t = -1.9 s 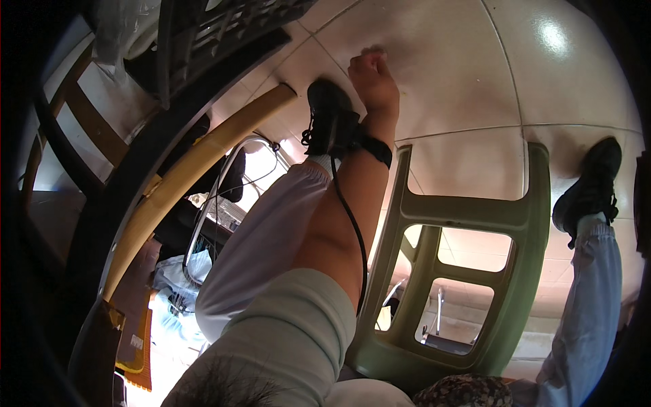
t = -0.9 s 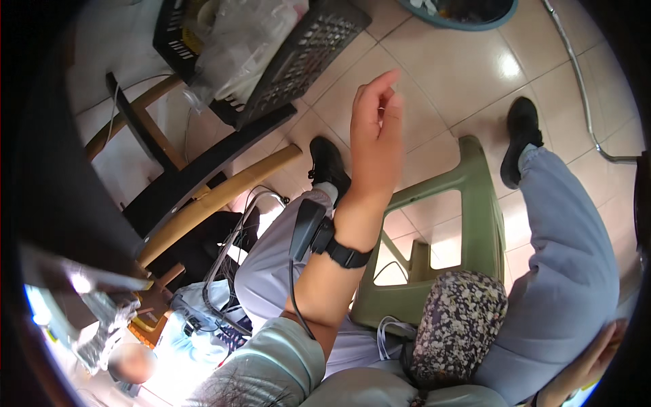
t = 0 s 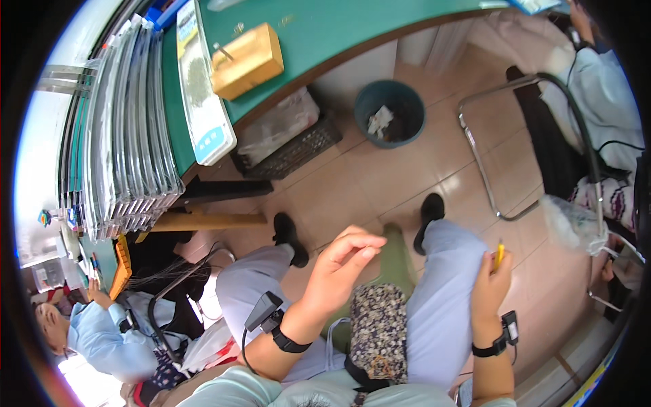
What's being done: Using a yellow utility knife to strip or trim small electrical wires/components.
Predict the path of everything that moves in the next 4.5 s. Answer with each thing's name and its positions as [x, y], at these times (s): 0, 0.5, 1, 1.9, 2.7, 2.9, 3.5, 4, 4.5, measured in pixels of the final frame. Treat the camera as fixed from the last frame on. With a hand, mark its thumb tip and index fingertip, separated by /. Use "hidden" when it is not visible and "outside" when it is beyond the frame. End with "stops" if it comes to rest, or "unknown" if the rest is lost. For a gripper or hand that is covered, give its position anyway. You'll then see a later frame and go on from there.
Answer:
yellow utility knife: [499, 255] [495, 252] [489, 245] [483, 239] [478, 243] [484, 244] stops
left hand: [372, 257]/[383, 243] [359, 275]/[359, 273] [357, 270]/[359, 266] stops
right hand: [489, 255]/[493, 258] [485, 252]/[489, 255] [478, 245]/[486, 243] [470, 239]/[479, 242] [470, 246]/[477, 249] [474, 247]/[482, 249] stops

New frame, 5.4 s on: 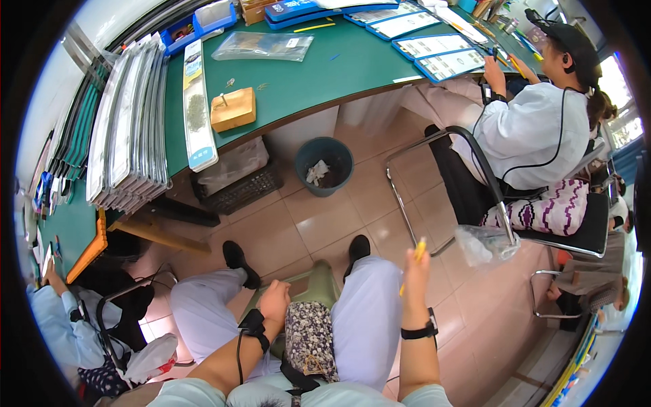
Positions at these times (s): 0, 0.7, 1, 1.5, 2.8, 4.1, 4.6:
yellow utility knife: [418, 254] [440, 376] [482, 406] outside hidden [465, 391] [458, 399]
right hand: [412, 249]/[411, 254] outside outside outside unknown

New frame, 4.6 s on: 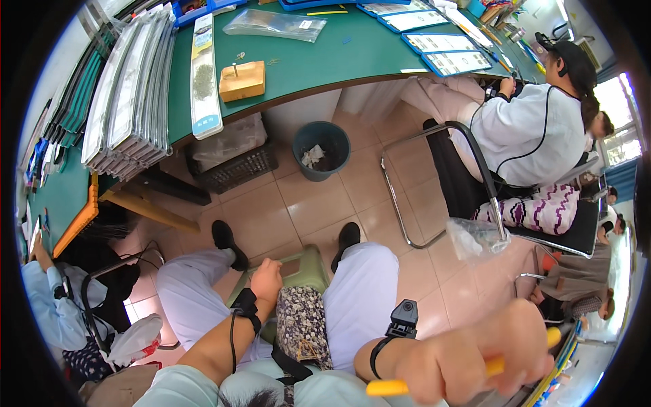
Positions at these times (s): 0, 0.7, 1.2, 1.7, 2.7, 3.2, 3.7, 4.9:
yellow utility knife: [478, 368] [374, 268] [384, 267] [387, 267] [376, 236] [356, 185] [348, 172] [274, 215]
green plastic stool: [293, 275] [293, 275] [293, 275] [293, 275] [280, 279] [277, 254] [256, 239] hidden
left hand: [279, 269]/[280, 265] [280, 269]/[282, 265] [282, 270]/[283, 266] [284, 270]/[284, 268] [283, 288]/[281, 289] [265, 269]/[264, 268] [247, 232]/[248, 230] [239, 224]/[235, 217]
right hand: [552, 355]/[536, 373] [387, 242]/[364, 251] [398, 242]/[378, 248] [401, 243]/[382, 248] [383, 215]/[367, 217] [360, 163]/[346, 167] [346, 155]/[336, 160] [245, 235]/[246, 224]

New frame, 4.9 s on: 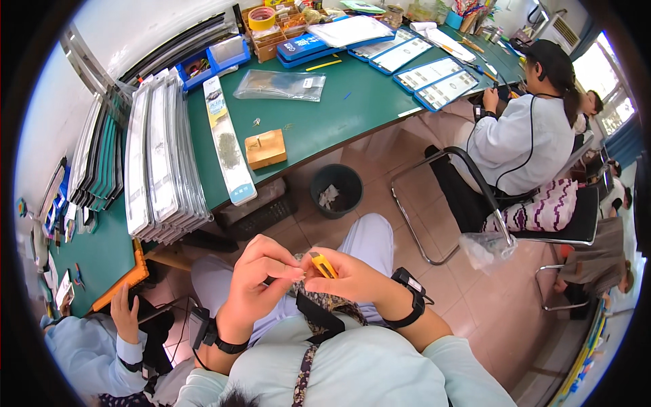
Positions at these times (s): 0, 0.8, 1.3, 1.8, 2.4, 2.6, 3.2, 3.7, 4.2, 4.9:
yellow utility knife: [323, 266] [337, 276] [336, 275] [338, 267] [334, 261] [321, 243] [314, 193] [310, 165] [307, 167] [312, 172]
tiny thin wire piece: hidden [305, 281] [305, 280] [305, 273] [301, 265] [294, 249] [262, 177] hidden hidden hidden
left hand: [298, 276]/[298, 273] [302, 285]/[301, 283] [300, 285]/[302, 280] [303, 283]/[298, 273] [294, 269]/[290, 265] [285, 255]/[281, 251] [254, 183]/[250, 182] [253, 162]/[251, 161] [257, 163]/[254, 162] [257, 172]/[254, 170]
right hand: [305, 283]/[302, 275] [311, 288]/[311, 280] [312, 284]/[312, 278] [312, 278]/[313, 273] [307, 267]/[309, 263] [301, 249]/[303, 247] [310, 179]/[306, 193] [308, 146]/[300, 153] [305, 147]/[297, 153] [309, 153]/[300, 159]

